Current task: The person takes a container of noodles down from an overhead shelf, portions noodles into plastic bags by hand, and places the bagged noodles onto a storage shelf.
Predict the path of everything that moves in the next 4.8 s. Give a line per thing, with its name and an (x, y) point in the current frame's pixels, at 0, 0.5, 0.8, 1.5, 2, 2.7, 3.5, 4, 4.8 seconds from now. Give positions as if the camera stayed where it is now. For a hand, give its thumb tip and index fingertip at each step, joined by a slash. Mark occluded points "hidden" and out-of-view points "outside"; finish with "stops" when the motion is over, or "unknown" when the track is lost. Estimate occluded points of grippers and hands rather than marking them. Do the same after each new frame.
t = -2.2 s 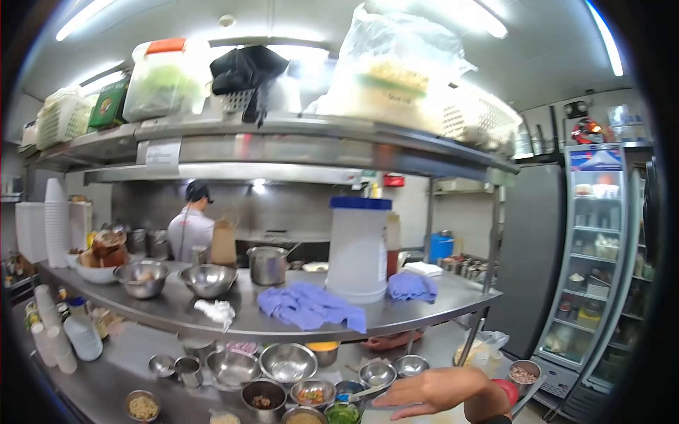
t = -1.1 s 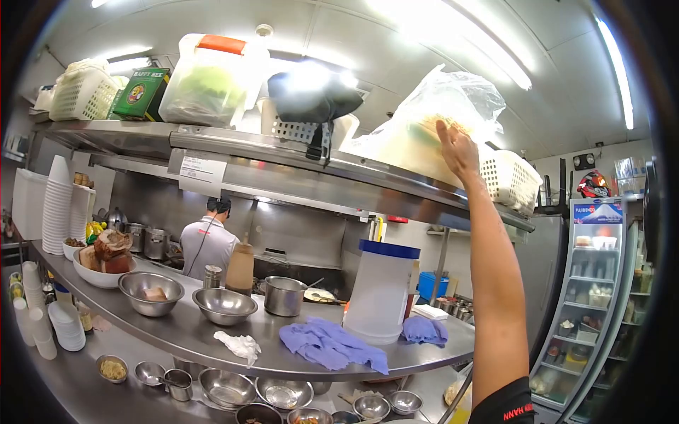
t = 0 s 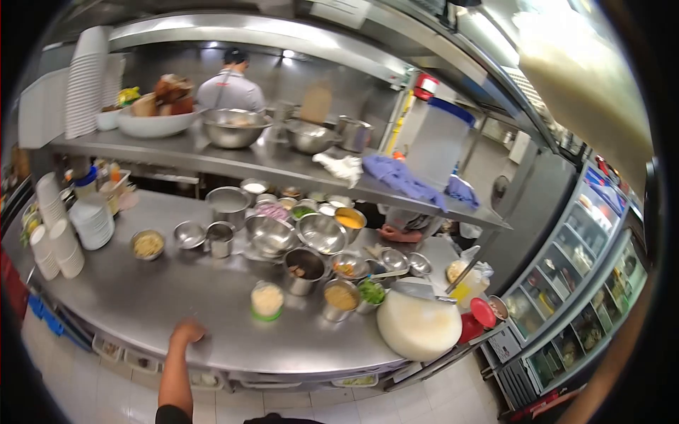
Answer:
clear plastic tub of noodles: (589, 93) (479, 377) (343, 418) (216, 342) (201, 335) (205, 326) stops
clear plastic bag of dried noodles: (594, 37) (532, 347) outside (199, 340) (183, 346) (175, 353) (61, 347) (83, 321) (82, 295)
left hand: (207, 330)/(197, 330) (222, 367)/(210, 340) (190, 362)/(217, 361) (149, 207)/(147, 176) (146, 304)/(139, 275) (144, 351)/(159, 354) (88, 342)/(121, 354) (61, 315)/(77, 311) (75, 298)/(95, 298)
right hand: (600, 168)/(593, 165) (502, 402)/(500, 389) outside (207, 373)/(211, 371) (223, 419)/(230, 414) (208, 410)/(229, 393) (29, 287)/(36, 276) (59, 311)/(59, 294) (72, 304)/(83, 293)

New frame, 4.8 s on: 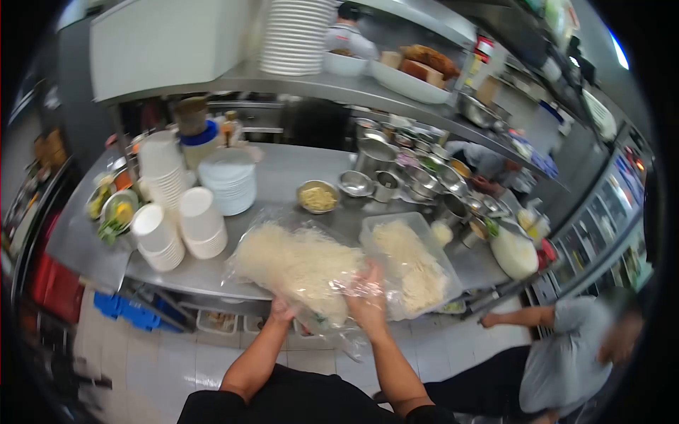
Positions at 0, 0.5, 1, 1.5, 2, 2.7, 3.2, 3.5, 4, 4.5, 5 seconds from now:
clear plastic bag of dried noodles: (300, 271) (278, 273) (277, 271) (269, 267) (294, 264) (296, 271) (274, 270) (277, 270) (279, 270) (286, 262) (292, 272)
left hand: (268, 280)/(294, 269) (245, 275)/(284, 273) (238, 272)/(283, 275) (246, 264)/(286, 268) (252, 270)/(297, 279) (267, 269)/(294, 272) (260, 269)/(295, 269) (252, 269)/(290, 265) (275, 281)/(305, 277) (265, 270)/(302, 267) (282, 277)/(313, 273)
right hand: (340, 286)/(362, 264) (284, 280)/(298, 271) (282, 271)/(291, 261) (268, 285)/(279, 269) (326, 262)/(319, 262) (318, 281)/(323, 277) (313, 283)/(301, 282) (311, 287)/(296, 284) (306, 286)/(299, 283) (321, 287)/(323, 278) (317, 304)/(322, 294)

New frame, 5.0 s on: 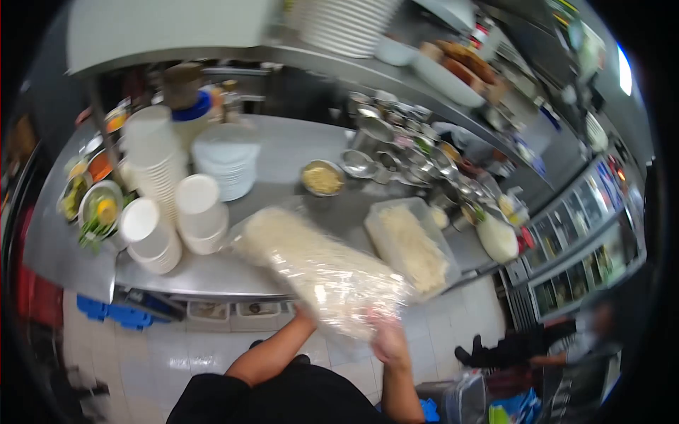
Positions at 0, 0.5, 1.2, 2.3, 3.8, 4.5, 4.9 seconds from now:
clear plastic bag of dried noodles: (320, 270) (343, 265) (330, 267) (335, 261) (296, 260) (280, 269) (278, 268)
block of dried white noodles: hidden hidden hidden (333, 258) (451, 298) (341, 178) (323, 172)
left hand: (304, 273)/(332, 265) (276, 287)/(278, 283) (307, 320)/(274, 285) (301, 295)/(267, 271) (264, 290)/(252, 276) (251, 308)/(236, 298) (245, 309)/(228, 299)
right hand: (369, 309)/(366, 295) (351, 289)/(348, 281) (347, 286)/(340, 278) (332, 313)/(332, 299) (496, 343)/(495, 319) (350, 198)/(347, 188) (334, 195)/(331, 188)

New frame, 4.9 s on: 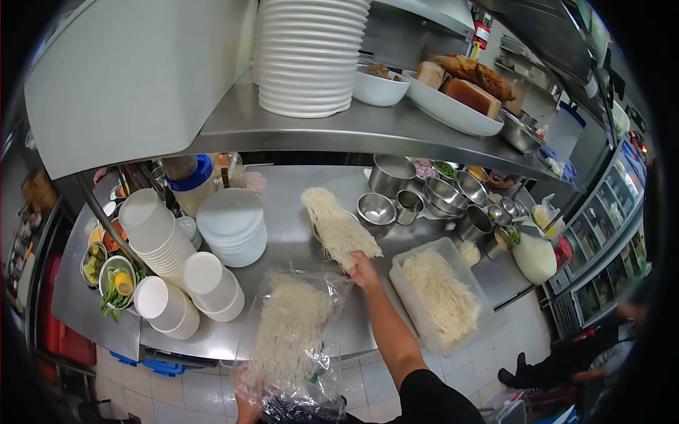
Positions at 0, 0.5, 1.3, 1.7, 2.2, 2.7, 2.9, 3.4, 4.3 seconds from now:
clear plastic bag of dried noodles: (293, 337) (291, 335) (293, 337) (290, 337) (308, 340) (326, 343) (319, 339) (327, 339) (331, 349)
block of dried white noodles: (338, 226) (331, 211) stops
handful of loose noodles: hidden hidden hidden hidden hidden hidden hidden (485, 258) (514, 241)
left hand: (261, 378)/(245, 367) (262, 381)/(248, 368) (265, 393)/(250, 368) (268, 399)/(256, 369) (287, 397)/(287, 369) (306, 402)/(312, 368) (293, 397)/(298, 371) (307, 400)/(309, 374) (307, 405)/(292, 381)
right hand: (351, 253)/(348, 243) (323, 252)/(325, 259) (288, 269)/(290, 265) (290, 240)/(289, 241) (347, 236)/(349, 226) (460, 288)/(466, 279) (457, 295)/(467, 284) (482, 273)/(487, 272) (511, 234)/(507, 233)

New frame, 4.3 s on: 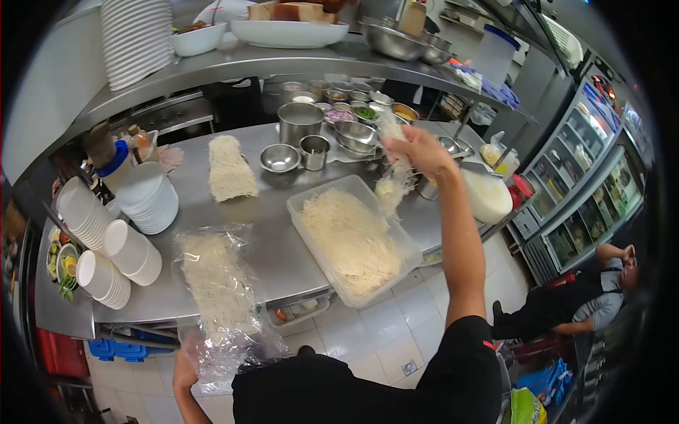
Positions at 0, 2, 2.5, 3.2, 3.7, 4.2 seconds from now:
clear plastic bag of dried noodles: (223, 297) hidden hidden (215, 280) stops
handful of loose noodles: (395, 154) hidden hidden (393, 148) (244, 151) hidden

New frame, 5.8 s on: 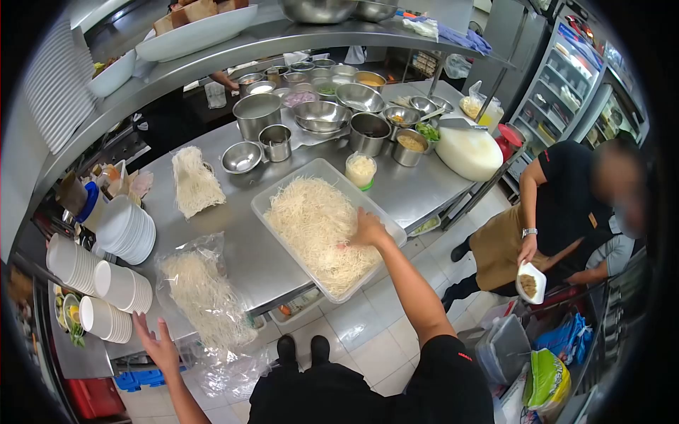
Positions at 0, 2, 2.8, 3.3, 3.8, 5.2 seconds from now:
left hand: (158, 319)/(135, 312) (346, 339)/(359, 324) (437, 399)/(438, 393) (417, 383)/(417, 377) (482, 406)/(481, 405) outside
right hand: (341, 247)/(362, 208) (448, 360)/(447, 360) (455, 408)/(452, 406) (473, 412)/(469, 413) (471, 421)/(467, 417) outside

